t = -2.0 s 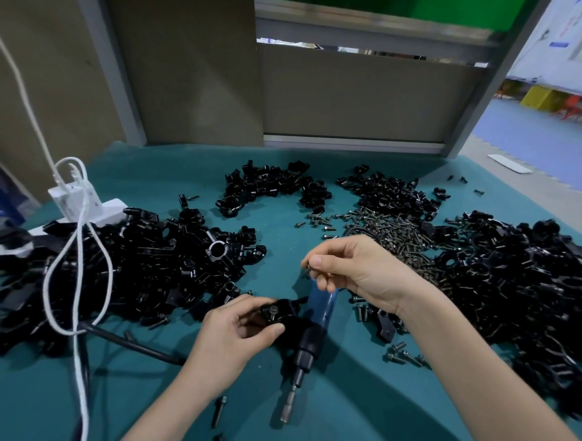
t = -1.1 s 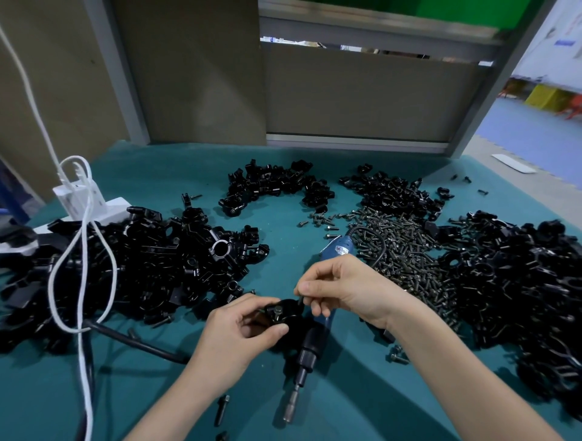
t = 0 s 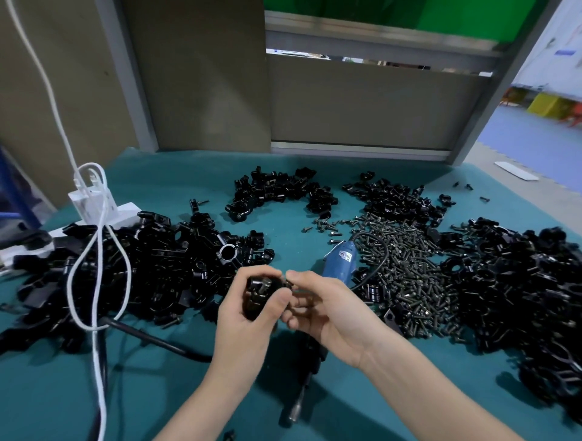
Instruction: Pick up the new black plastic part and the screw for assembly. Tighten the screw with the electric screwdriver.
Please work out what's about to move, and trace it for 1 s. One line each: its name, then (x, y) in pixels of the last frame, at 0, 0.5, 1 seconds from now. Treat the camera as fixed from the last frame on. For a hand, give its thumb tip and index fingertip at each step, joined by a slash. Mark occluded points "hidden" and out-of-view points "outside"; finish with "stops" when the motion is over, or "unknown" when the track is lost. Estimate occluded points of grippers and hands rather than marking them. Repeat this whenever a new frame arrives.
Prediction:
blue electric screwdriver: (331, 296) (331, 296) (340, 264)
left hand: (288, 291)/(286, 276) (284, 288)/(283, 288) (279, 290)/(276, 293)
right hand: (281, 275)/(278, 290) (329, 257)/(353, 270) (340, 231)/(342, 239)

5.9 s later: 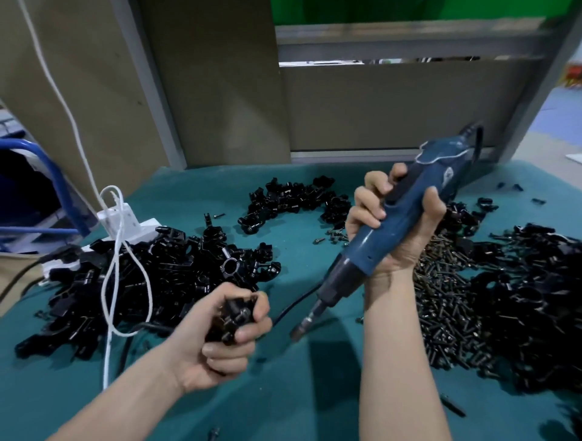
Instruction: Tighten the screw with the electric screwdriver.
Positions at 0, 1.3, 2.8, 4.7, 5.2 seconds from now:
blue electric screwdriver: (387, 232) (387, 227) (357, 225) hidden hidden
black plastic clamp: (233, 318) (242, 318) (252, 332) hidden hidden
left hand: (261, 294)/(264, 314) (245, 291)/(257, 290) (268, 317)/(260, 327) unknown
right hand: (416, 180)/(387, 165) (406, 180)/(394, 184) (366, 177)/(358, 184) unknown

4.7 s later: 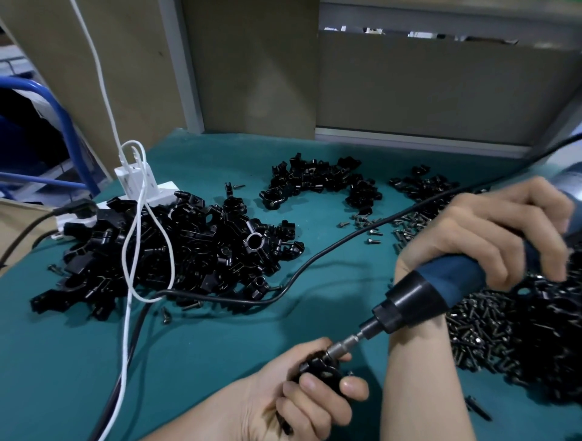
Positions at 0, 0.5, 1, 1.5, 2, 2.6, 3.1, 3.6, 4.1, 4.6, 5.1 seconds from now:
blue electric screwdriver: hidden hidden (485, 247) (441, 224) (446, 226) (451, 229) (450, 236) (478, 244) (421, 218) (420, 219) (408, 220)
black plastic clamp: hidden hidden (338, 328) (303, 304) (299, 297) (300, 300) (300, 311) (295, 312) (285, 298) (287, 297) (281, 295)

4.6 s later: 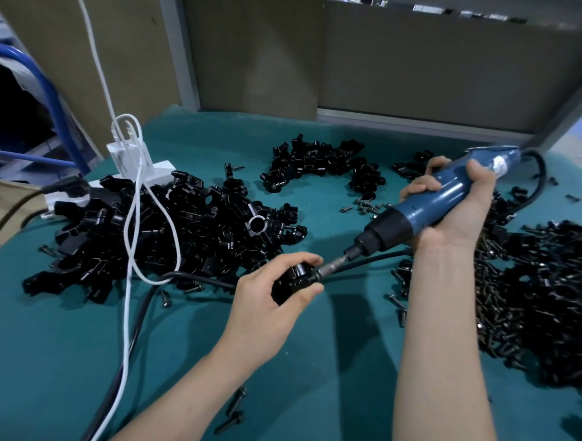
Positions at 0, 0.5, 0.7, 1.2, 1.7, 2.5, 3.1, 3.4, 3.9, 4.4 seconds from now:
blue electric screwdriver: (431, 204) (418, 205) (420, 203) (410, 207) (406, 208) (425, 207) (442, 207) (451, 207) (424, 202) (415, 197)
black plastic clamp: (294, 282) (287, 279) (289, 280) (287, 278) (284, 279) (307, 323) (297, 280) (291, 290) (296, 290) (291, 287)
left hand: (319, 286)/(323, 261) (312, 279)/(313, 252) (312, 281)/(318, 263) (313, 282)/(314, 257) (309, 282)/(308, 262) (326, 295)/(354, 308) (327, 289)/(325, 273) (322, 292)/(304, 292) (326, 291)/(300, 289) (312, 288)/(284, 291)
right hand: (460, 159)/(445, 162) (439, 161)/(430, 169) (446, 160)/(434, 168) (429, 166)/(418, 175) (426, 164)/(416, 172) (459, 152)/(432, 156) (477, 164)/(461, 163) (493, 166)/(472, 165) (456, 152)/(439, 153) (446, 147)/(428, 153)

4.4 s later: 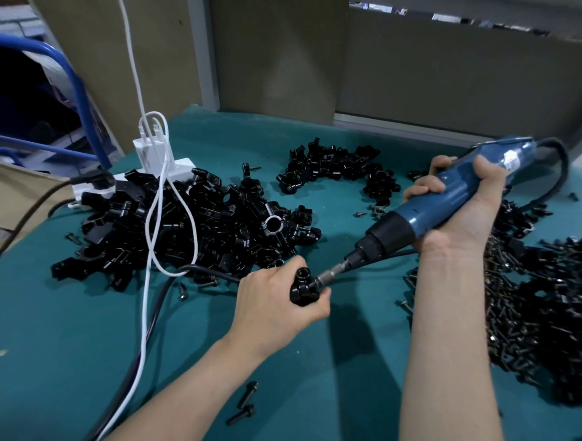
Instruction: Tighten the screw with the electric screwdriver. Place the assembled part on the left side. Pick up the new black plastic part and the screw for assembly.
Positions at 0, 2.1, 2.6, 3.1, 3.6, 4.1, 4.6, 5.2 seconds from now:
blue electric screwdriver: (433, 206) hidden hidden (377, 264) (375, 264) (360, 266) (363, 252) (383, 266)
black plastic clamp: (305, 287) (259, 275) stops
black plastic clamp: hidden outside (479, 208) (368, 138) (384, 191) (357, 178) (338, 253) (352, 242)
left hand: (327, 290)/(299, 290) outside (467, 213)/(468, 205) (365, 144)/(356, 129) (385, 191)/(381, 190) (360, 157)/(360, 176) (328, 233)/(351, 242) (347, 244)/(359, 232)

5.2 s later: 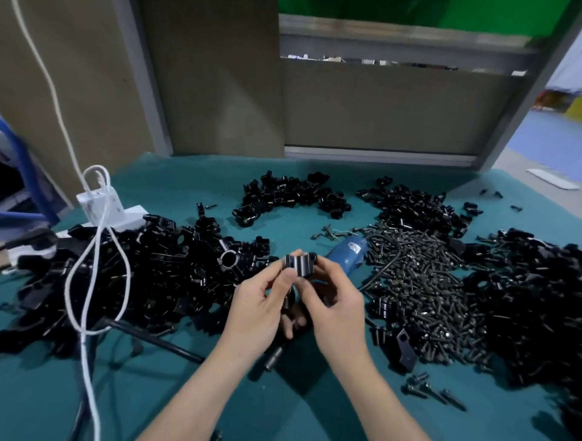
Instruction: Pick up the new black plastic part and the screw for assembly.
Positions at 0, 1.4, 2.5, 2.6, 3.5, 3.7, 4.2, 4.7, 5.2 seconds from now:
black plastic clamp: (301, 266) (300, 281) (306, 278) (306, 278) (351, 345) (356, 344) (364, 345) stops
left hand: (294, 269)/(307, 256) (299, 291)/(293, 247) (293, 282)/(294, 255) (294, 285)/(296, 260) (347, 352)/(361, 330) (349, 359)/(354, 337) (360, 364)/(360, 332) (364, 364)/(364, 340) (365, 359)/(362, 338)
right hand: (297, 278)/(302, 258) (309, 283)/(314, 276) (305, 282)/(313, 276) (304, 283)/(313, 278) (347, 351)/(346, 327) (354, 359)/(355, 336) (361, 362)/(365, 335) (366, 362)/(369, 334) (430, 276)/(423, 275)

